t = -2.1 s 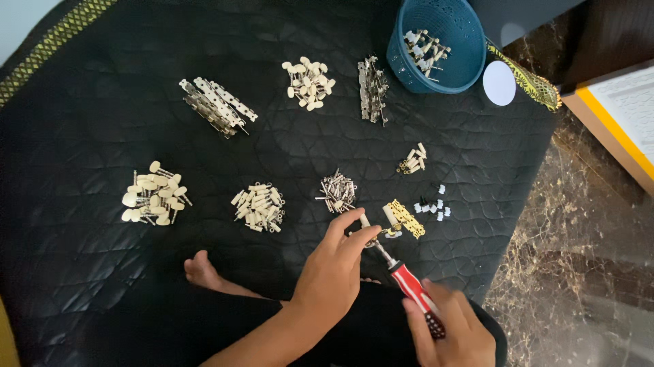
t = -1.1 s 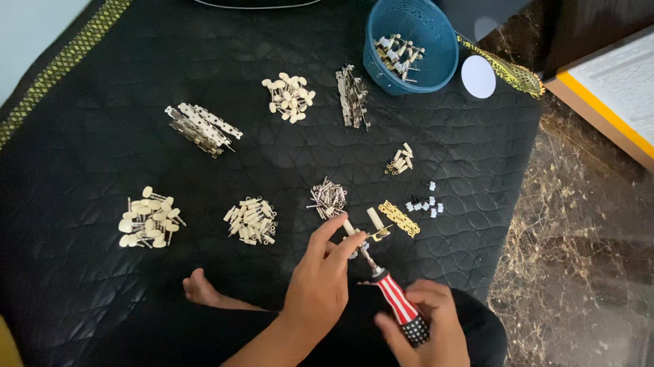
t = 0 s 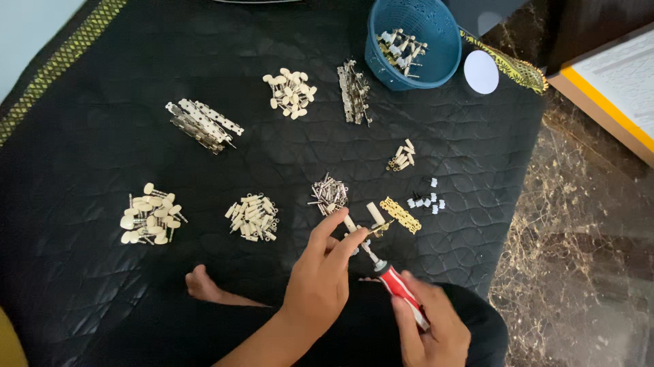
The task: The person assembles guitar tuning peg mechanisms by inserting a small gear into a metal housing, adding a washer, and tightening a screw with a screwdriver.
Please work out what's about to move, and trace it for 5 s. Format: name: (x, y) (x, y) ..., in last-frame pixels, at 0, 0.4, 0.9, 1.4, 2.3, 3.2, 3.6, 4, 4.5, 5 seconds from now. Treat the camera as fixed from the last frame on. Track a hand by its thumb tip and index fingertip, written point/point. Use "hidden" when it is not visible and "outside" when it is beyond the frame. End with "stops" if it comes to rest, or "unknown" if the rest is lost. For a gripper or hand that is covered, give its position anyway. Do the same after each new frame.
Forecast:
stars-and-stripes screwdriver: (398, 286) (398, 284) (396, 282) (389, 289) (389, 287) stops
right hand: (398, 301)/(402, 276) (393, 295)/(404, 273) (400, 294)/(396, 273) (406, 295)/(406, 271) (393, 304)/(411, 275) (386, 305)/(403, 284) (393, 306)/(410, 276) (404, 289)/(398, 268) (385, 308)/(403, 283) (385, 303)/(403, 286)

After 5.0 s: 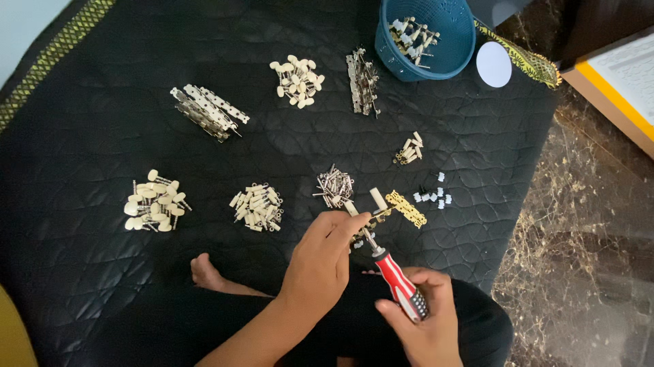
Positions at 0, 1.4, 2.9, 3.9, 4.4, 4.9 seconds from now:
stars-and-stripes screwdriver: (394, 277) (400, 289) (400, 282) (414, 288) (431, 235) (417, 255)
gold tuner assembly with three rollers: (363, 222) (373, 233) (371, 234) (363, 225) (372, 234) (365, 227)
left hand: (346, 235)/(366, 215) (354, 243)/(368, 218) (356, 244)/(360, 247) (353, 237)/(348, 210) (365, 245)/(376, 224) (361, 242)/(365, 216)
right hand: (391, 296)/(410, 280) (393, 308)/(412, 286) (389, 292)/(410, 282) (401, 292)/(405, 275) (405, 235)/(419, 228) (391, 250)/(412, 239)

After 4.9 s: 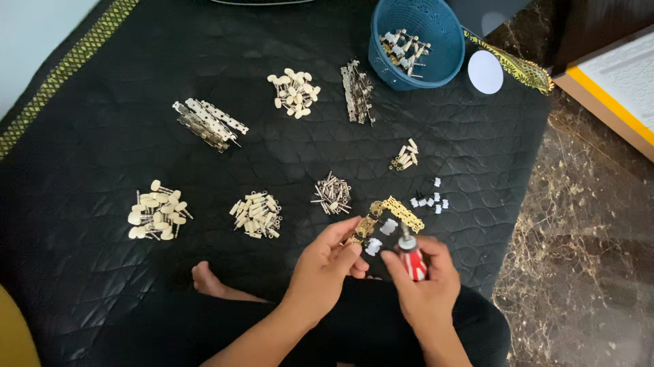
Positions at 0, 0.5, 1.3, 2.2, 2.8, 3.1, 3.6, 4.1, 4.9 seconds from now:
stars-and-stripes screwdriver: (413, 259) (401, 264) (394, 275) (387, 272) (381, 272) (376, 278) (379, 276) (380, 285) (417, 283)
left hand: (358, 247)/(362, 221) (357, 247)/(366, 225) (345, 238)/(355, 221) (343, 243)/(354, 217) (343, 254)/(357, 229) (340, 258)/(355, 233) (342, 259)/(353, 233) (343, 269)/(357, 244) (357, 249)/(367, 232)
right hand: (387, 254)/(408, 243) (373, 255)/(394, 245) (390, 285)/(397, 268) (375, 278)/(384, 264) (372, 281)/(385, 260) (372, 284)/(380, 265) (375, 282)/(378, 266) (375, 288)/(374, 279) (420, 272)/(406, 268)

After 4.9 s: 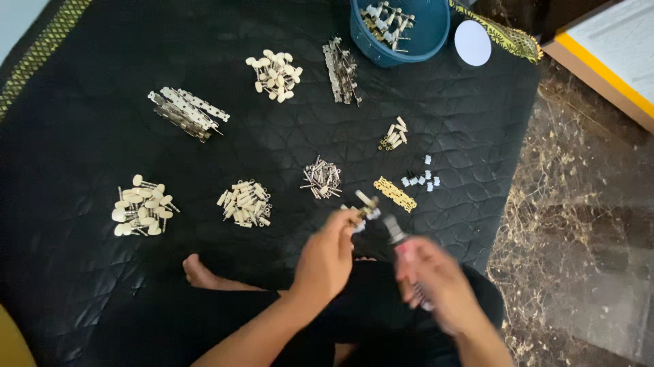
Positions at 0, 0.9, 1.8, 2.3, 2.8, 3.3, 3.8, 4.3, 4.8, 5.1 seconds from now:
stars-and-stripes screwdriver: (408, 261) (448, 222) stops
gold tuner plate with two white knobs: hidden (332, 172) (320, 168) (317, 164) (320, 164) (321, 161) (317, 160) stops
white tuning knob with dark shaft: (405, 181) (405, 181) (405, 181) (405, 181) (405, 181) (405, 181) (405, 181) (405, 181) (405, 181) (408, 167)
left hand: (346, 232)/(355, 214) (323, 186)/(328, 175) (316, 183)/(316, 169) (317, 181)/(314, 159) (321, 177)/(318, 159) (315, 189)/(318, 157) (309, 195)/(312, 158) stops
right hand: (409, 250)/(396, 247) (421, 159)/(419, 146) (408, 148)/(405, 134) (406, 148)/(402, 133) (404, 145)/(403, 137) (403, 147)/(403, 139) (406, 139)/(409, 124) (438, 164)/(437, 158) (411, 179)/(410, 173) (416, 170)/(415, 171)

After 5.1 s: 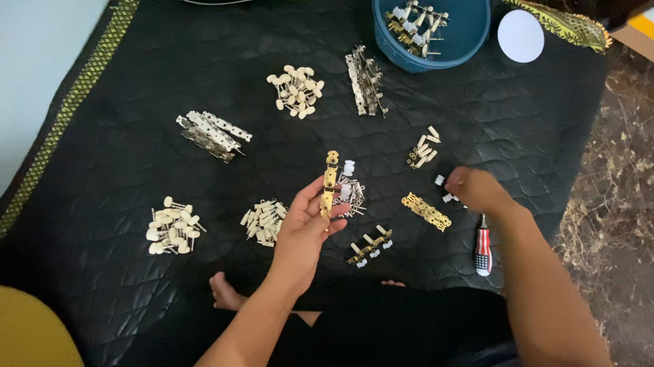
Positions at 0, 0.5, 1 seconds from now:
white tuning knob with dark shaft: (439, 180) (457, 141) (391, 227)
left hand: (325, 222)/(324, 180) (329, 218)/(326, 180) (340, 213)/(344, 194)
right hand: (448, 184)/(447, 184) (458, 154)/(455, 135) (390, 229)/(394, 217)

